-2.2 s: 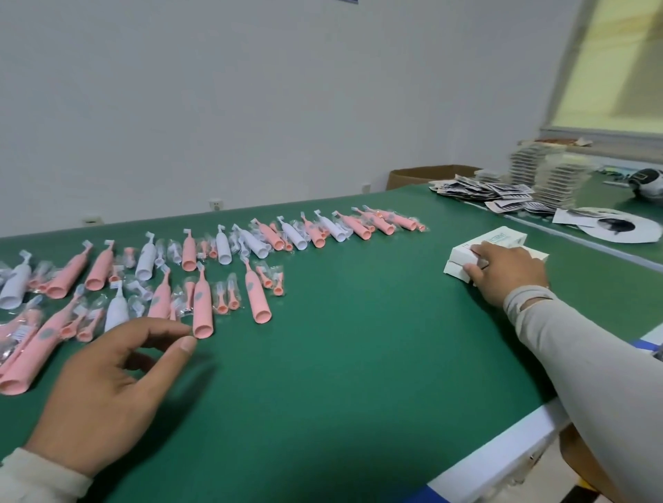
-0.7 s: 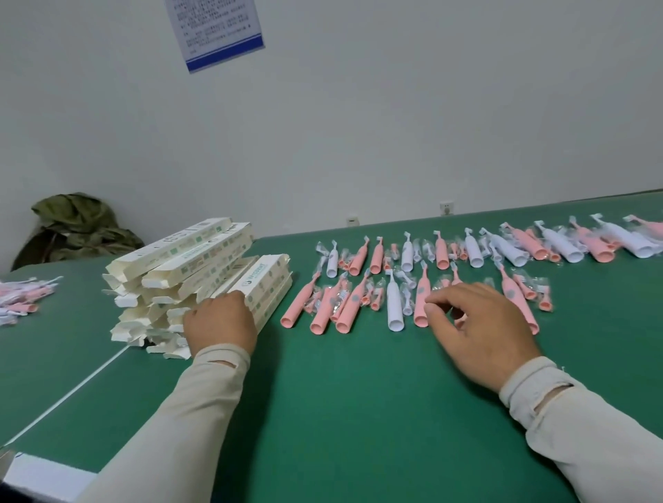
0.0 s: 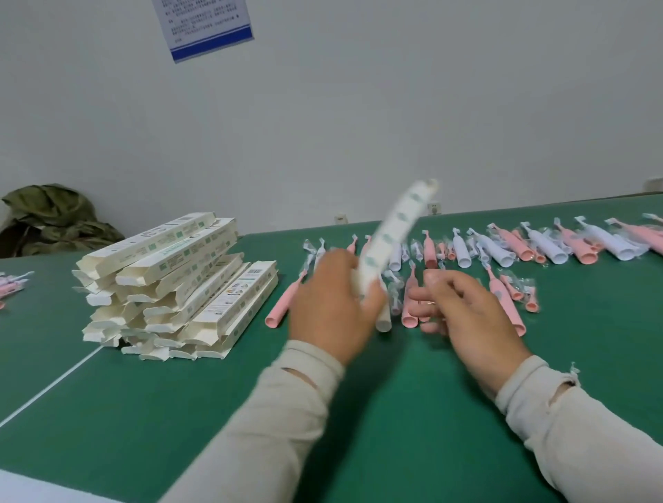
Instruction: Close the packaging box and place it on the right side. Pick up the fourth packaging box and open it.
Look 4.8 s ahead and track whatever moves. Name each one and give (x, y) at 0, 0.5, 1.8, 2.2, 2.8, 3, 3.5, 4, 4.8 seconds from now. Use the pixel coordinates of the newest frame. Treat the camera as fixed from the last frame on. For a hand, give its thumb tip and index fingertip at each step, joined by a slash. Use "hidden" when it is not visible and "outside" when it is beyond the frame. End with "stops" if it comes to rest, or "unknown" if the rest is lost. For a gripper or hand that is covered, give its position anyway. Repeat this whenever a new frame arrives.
white Wisdent packaging box: (394, 233) (402, 295) (349, 279) (347, 284) (342, 293) (350, 293) (351, 293) (366, 275) (425, 282)
left hand: (375, 279)/(356, 267) (382, 267)/(397, 270) (352, 263)/(391, 282) (353, 263)/(385, 282) (338, 262)/(390, 284) (347, 261)/(395, 284) (352, 260)/(391, 280) (362, 257)/(406, 276) (397, 317)/(377, 279)
right hand: (424, 275)/(415, 279) (422, 304)/(404, 312) (399, 320)/(397, 323) (392, 326)/(396, 317) (380, 351)/(381, 328) (390, 328)/(393, 311) (393, 324)/(391, 322) (399, 326)/(406, 317) (495, 265)/(482, 258)

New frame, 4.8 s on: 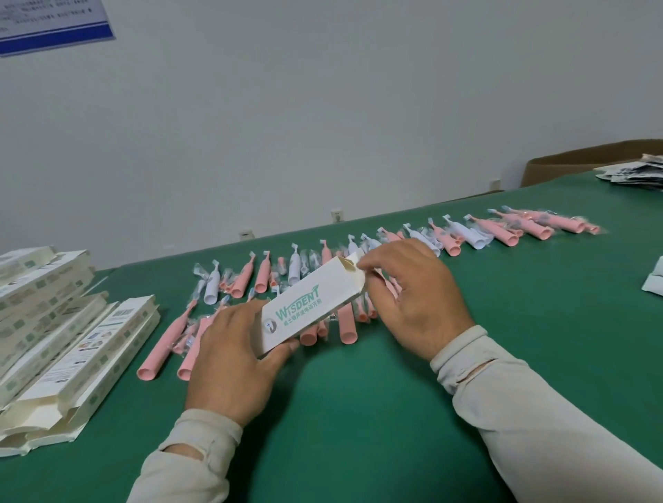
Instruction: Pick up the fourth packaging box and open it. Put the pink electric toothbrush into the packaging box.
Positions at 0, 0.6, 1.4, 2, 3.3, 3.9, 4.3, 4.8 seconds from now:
white Wisdent packaging box: (308, 302) (312, 304) (308, 303) (306, 318) (300, 305) stops
pink electric toothbrush: hidden hidden hidden hidden (426, 301) (419, 244) (404, 262) (355, 289)
left hand: (292, 341)/(267, 302) (292, 340)/(274, 297) (294, 339)/(277, 298) (297, 345)/(282, 295) (290, 334)/(267, 291) (288, 338)/(266, 295) stops
right hand: (375, 273)/(363, 267) (380, 274)/(366, 274) (369, 295)/(343, 248) (359, 325)/(337, 268) (410, 308)/(439, 292) (381, 263)/(392, 250) (373, 268)/(382, 269) (363, 291)/(378, 297)

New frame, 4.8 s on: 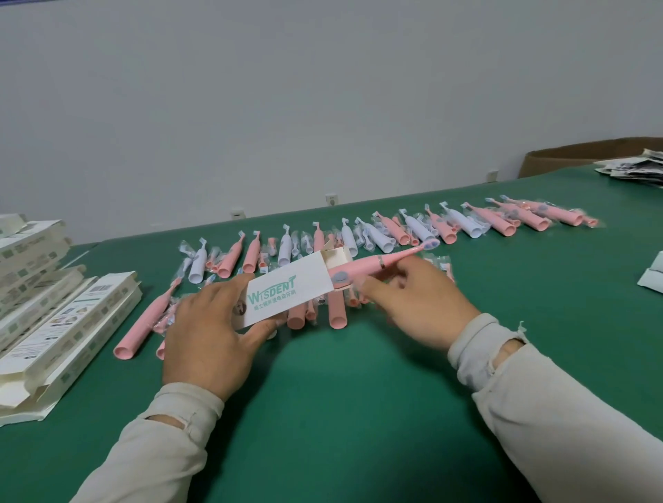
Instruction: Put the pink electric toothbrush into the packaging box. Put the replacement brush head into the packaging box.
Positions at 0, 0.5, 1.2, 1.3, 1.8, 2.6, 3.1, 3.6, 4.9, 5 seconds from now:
white Wisdent packaging box: (285, 289) (290, 294) (290, 291) (293, 289) (292, 289) (299, 292) (300, 297) (304, 301) stops
wrapped pink replacement brush head: hidden hidden (429, 267) (428, 270) (422, 283) (403, 274) (356, 271) hidden hidden hidden
wrapped pink replacement brush head: (446, 270) (446, 270) (446, 270) (447, 274) (448, 294) (449, 327) hidden hidden (366, 273) (359, 278)
left hand: (278, 315)/(252, 276) (285, 321)/(260, 278) (281, 320)/(255, 274) (276, 323)/(254, 276) (276, 322)/(257, 279) (280, 327)/(262, 279) (282, 328)/(264, 278) (287, 331)/(271, 283) stops
right hand: (356, 275)/(371, 282) (366, 276)/(352, 264) (359, 290)/(342, 282) (407, 259)/(397, 253) (424, 282)/(427, 292) (397, 256)/(389, 254) (368, 262)/(369, 256) (360, 298)/(353, 288) (364, 270)/(380, 269) (362, 275)/(378, 278)

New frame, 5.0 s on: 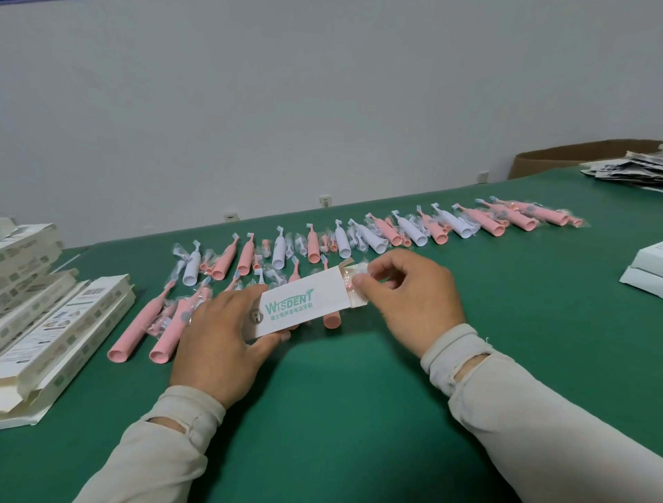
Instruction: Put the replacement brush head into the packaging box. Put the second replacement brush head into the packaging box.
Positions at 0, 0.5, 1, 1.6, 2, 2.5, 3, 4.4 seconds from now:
white Wisdent packaging box: (299, 301) (299, 305) (298, 301) (296, 298) (297, 298) (297, 299) (298, 300) outside
left hand: (284, 331)/(265, 283) (286, 334)/(267, 286) (285, 331)/(265, 285) (282, 328)/(264, 283) (282, 329)/(263, 282) (282, 328)/(263, 281) (283, 329)/(261, 280) (345, 345)/(340, 311)
right hand: (355, 275)/(370, 278) (315, 298)/(305, 315) (357, 296)/(338, 261) (347, 273)/(352, 246) (348, 280)/(348, 276) (350, 278)/(350, 277) (351, 281)/(349, 282) outside

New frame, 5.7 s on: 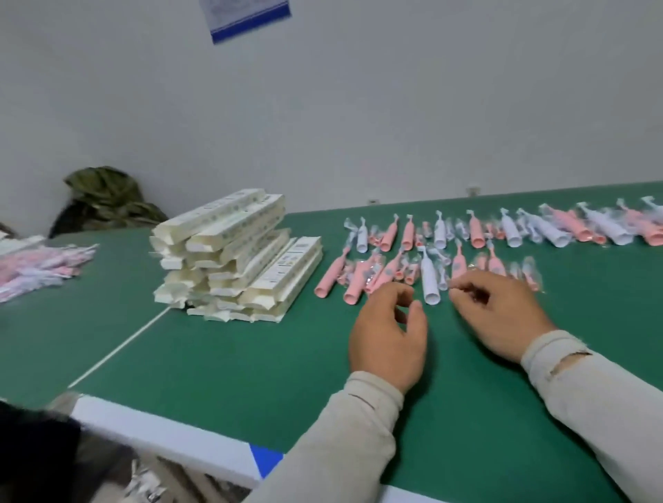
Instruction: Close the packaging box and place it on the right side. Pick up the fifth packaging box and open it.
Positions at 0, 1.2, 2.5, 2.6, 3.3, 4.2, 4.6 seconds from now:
white Wisdent packaging box: (209, 214) (220, 203) (432, 240) (418, 241) (430, 230) (431, 242) (447, 236)
left hand: (417, 304)/(415, 297) (206, 222)/(185, 219) (426, 229)/(457, 232) (409, 227)/(430, 226) (428, 235)/(448, 248) (421, 232)/(441, 247) (440, 235)/(459, 237)
right hand: (451, 298)/(448, 298) (446, 293)/(445, 298) (466, 266)/(457, 282) (470, 265)/(460, 277) (448, 282)/(463, 285) (457, 278)/(451, 275) (461, 273)/(469, 273)

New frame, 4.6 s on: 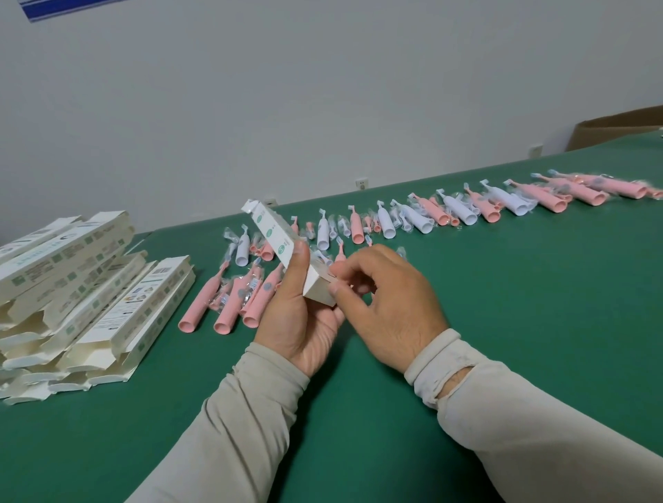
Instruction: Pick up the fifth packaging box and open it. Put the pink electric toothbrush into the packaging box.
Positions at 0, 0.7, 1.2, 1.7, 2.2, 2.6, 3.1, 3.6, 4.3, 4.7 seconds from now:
white Wisdent packaging box: (292, 252) (339, 256) (342, 269) (307, 254) (299, 250) (312, 255) (328, 268) stops
pink electric toothbrush: (373, 265) (373, 265) (373, 265) (373, 265) (373, 262) (405, 266) (425, 257) (461, 199) (416, 234) (395, 248)
left hand: (306, 243)/(331, 240) (311, 302)/(297, 258) (324, 307)/(312, 270) (318, 281)/(287, 267) (303, 274)/(271, 265) (314, 279)/(279, 265) (323, 298)/(293, 266) stops
right hand: (331, 284)/(338, 282) (409, 228)/(409, 224) (402, 240)/(390, 215) (400, 232)/(392, 204) (372, 273)/(360, 265) (415, 279)/(426, 274) (422, 262)/(446, 271) (432, 218)/(427, 206) (451, 206)/(445, 219) (399, 239)/(411, 223)

